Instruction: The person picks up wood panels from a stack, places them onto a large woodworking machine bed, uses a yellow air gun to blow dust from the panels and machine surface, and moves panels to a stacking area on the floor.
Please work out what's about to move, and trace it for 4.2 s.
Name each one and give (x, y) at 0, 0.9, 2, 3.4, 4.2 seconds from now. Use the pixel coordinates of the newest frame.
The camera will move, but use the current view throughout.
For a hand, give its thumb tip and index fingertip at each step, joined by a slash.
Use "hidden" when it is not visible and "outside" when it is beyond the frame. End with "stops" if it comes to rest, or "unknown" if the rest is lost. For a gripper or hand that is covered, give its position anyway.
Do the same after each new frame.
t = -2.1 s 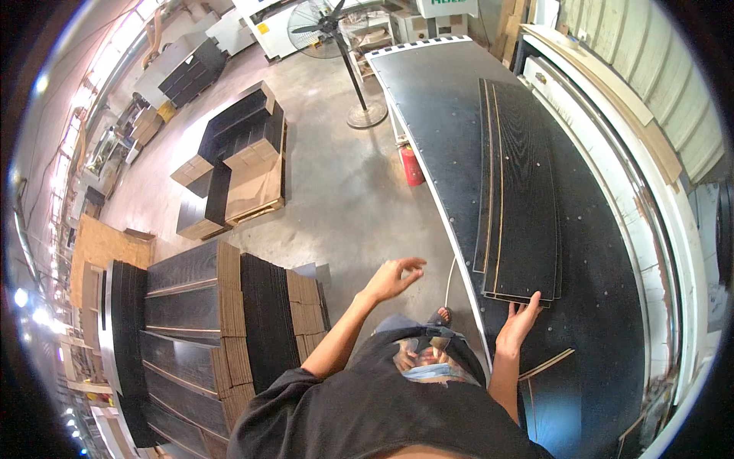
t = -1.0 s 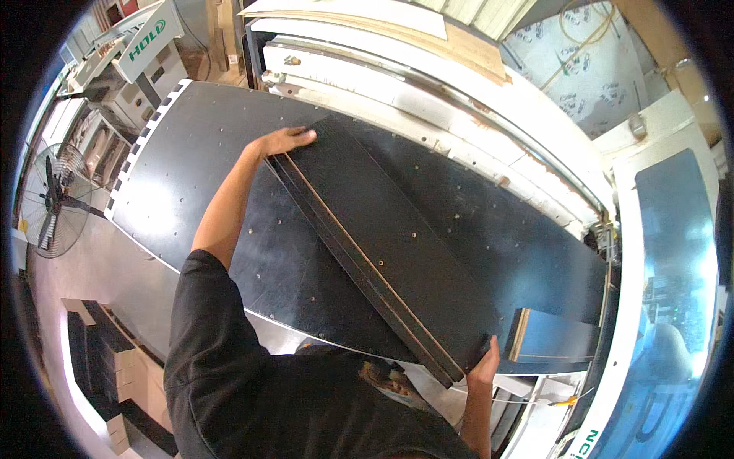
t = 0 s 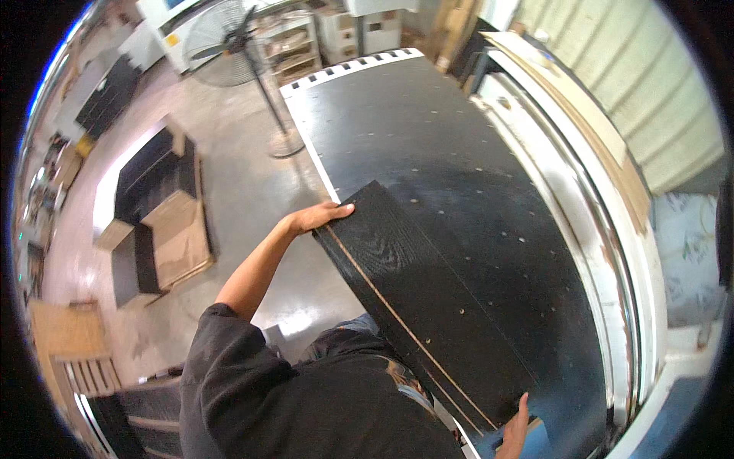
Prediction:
bundle of black wood panels: (430, 316) (322, 301) (180, 221) (163, 161) (161, 173)
left hand: (352, 209)/(349, 221) (236, 285)/(257, 290) (166, 307)/(181, 313) (131, 185)/(137, 195) (138, 196)/(145, 195)
right hand: (526, 392)/(520, 394) (466, 257)/(480, 262) (190, 137)/(197, 150) (203, 117)/(206, 126) (195, 126)/(201, 133)

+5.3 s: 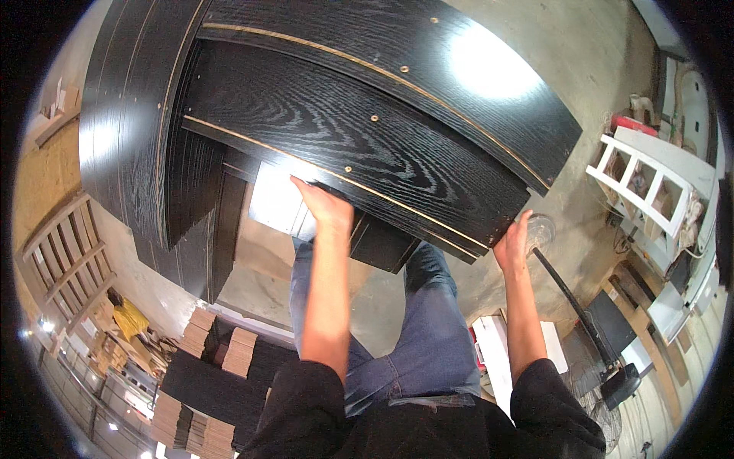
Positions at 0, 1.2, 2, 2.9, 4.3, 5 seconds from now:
bundle of black wood panels: (361, 147) (356, 142) (349, 142) (359, 139) (363, 131) (349, 125)
left hand: (289, 171)/(310, 145) (414, 208)/(426, 192) (242, 141)/(262, 120) (367, 263)/(350, 234) (332, 286)/(327, 282) (391, 333)/(380, 325)
right hand: (529, 208)/(497, 198) (532, 69)/(522, 78) outside (568, 200)/(563, 189) (512, 196)/(501, 194) (467, 224)/(465, 219)

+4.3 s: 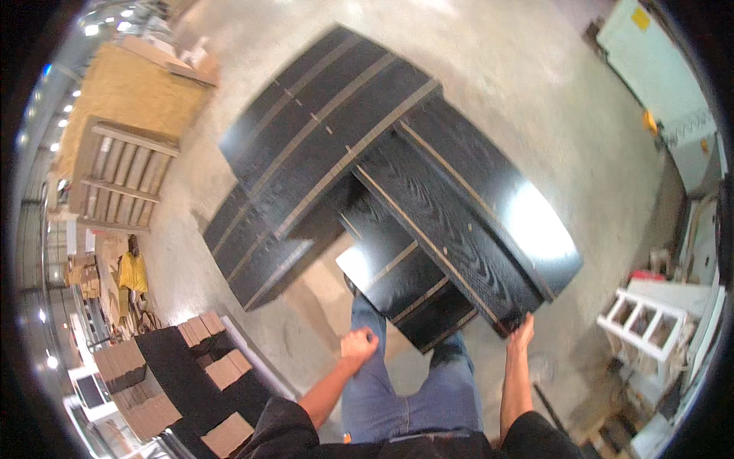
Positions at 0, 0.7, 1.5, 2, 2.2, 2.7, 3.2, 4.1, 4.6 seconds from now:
left hand: (375, 338)/(370, 335) (403, 394)/(395, 387) outside outside outside outside outside outside outside
right hand: (529, 312)/(521, 312) (491, 327)/(489, 325) (365, 427)/(371, 423) (334, 445)/(338, 442) outside outside outside outside outside

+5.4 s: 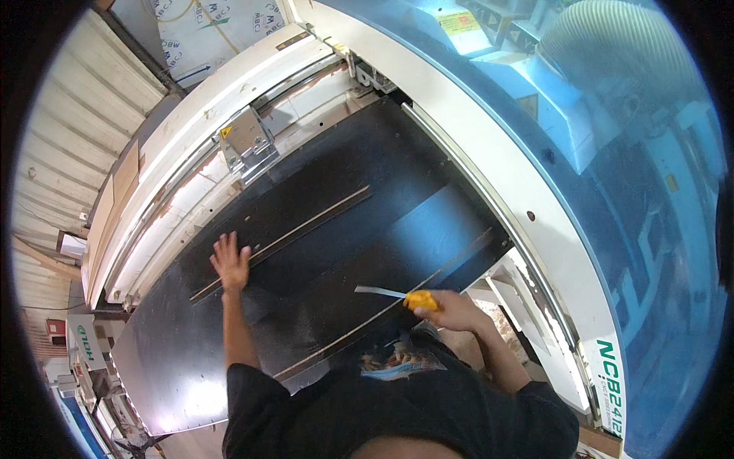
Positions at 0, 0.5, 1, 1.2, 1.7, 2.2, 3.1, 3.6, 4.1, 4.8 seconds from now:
black grooved wood panel: (279, 227) (187, 322) (184, 364) (184, 367) (189, 373) stops
black grooved wood panel: (378, 287) (378, 287) (378, 287) (371, 285) (326, 218) (324, 162) (325, 154) (325, 152) (318, 159) (320, 149)
yellow air gun: (421, 302) (535, 303) (530, 315) (530, 315) (530, 315) (530, 315) (530, 315) (530, 315) (530, 315) hidden
left hand: (245, 250)/(230, 236) (216, 296)/(202, 291) (208, 359)/(195, 353) (209, 364)/(196, 358) (238, 295)/(228, 281) (269, 230)/(258, 213) (283, 210)/(252, 203) stops
right hand: (422, 306)/(425, 295) (529, 302)/(539, 298) (436, 308)/(441, 284) (393, 312)/(387, 287) (346, 223)/(340, 200) (358, 156)/(357, 136) (366, 152)/(392, 119) (366, 151)/(393, 119) (367, 148)/(393, 117) (361, 150)/(385, 120)

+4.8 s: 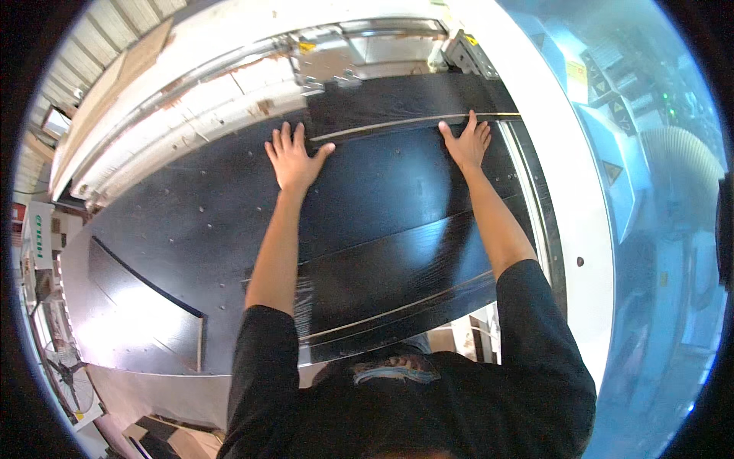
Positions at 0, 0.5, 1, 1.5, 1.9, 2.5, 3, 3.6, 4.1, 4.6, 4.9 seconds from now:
black grooved wood panel: (407, 106) (457, 107) (457, 107) (457, 107) (457, 107) (457, 107) (457, 107) hidden hidden hidden hidden
left hand: (330, 149)/(298, 125) (334, 175)/(315, 151) (333, 174)/(314, 150) (340, 201)/(320, 176) (272, 392)/(267, 390) (392, 369)/(389, 366) (350, 344)/(347, 342) stops
right hand: (437, 126)/(471, 112) (431, 145)/(453, 129) (432, 143)/(453, 129) (434, 137)/(443, 125) (409, 140)/(415, 132) (301, 294)/(287, 286) (305, 299)/(290, 292) stops

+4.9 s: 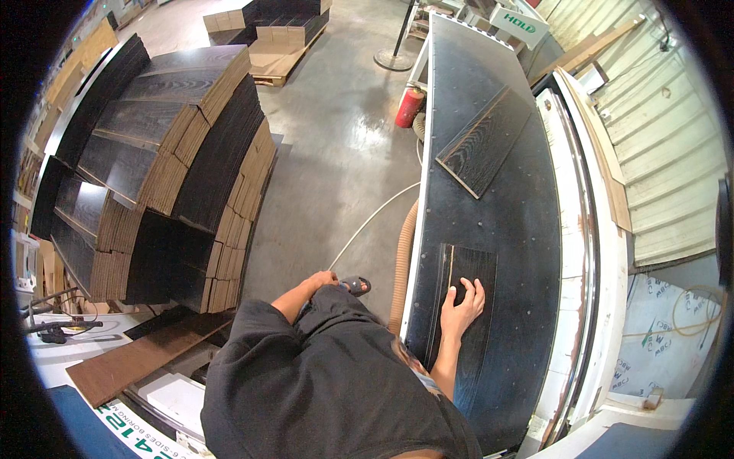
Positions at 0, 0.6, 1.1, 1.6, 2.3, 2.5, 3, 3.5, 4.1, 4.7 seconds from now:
left hand: (339, 284)/(336, 281) (340, 285)/(337, 283) (339, 286)/(336, 283) (338, 285)/(335, 283) (337, 286)/(334, 284) (338, 286)/(335, 284) (337, 287)/(334, 285) (345, 284)/(342, 281) (326, 222)/(329, 222) (449, 197)/(454, 197)

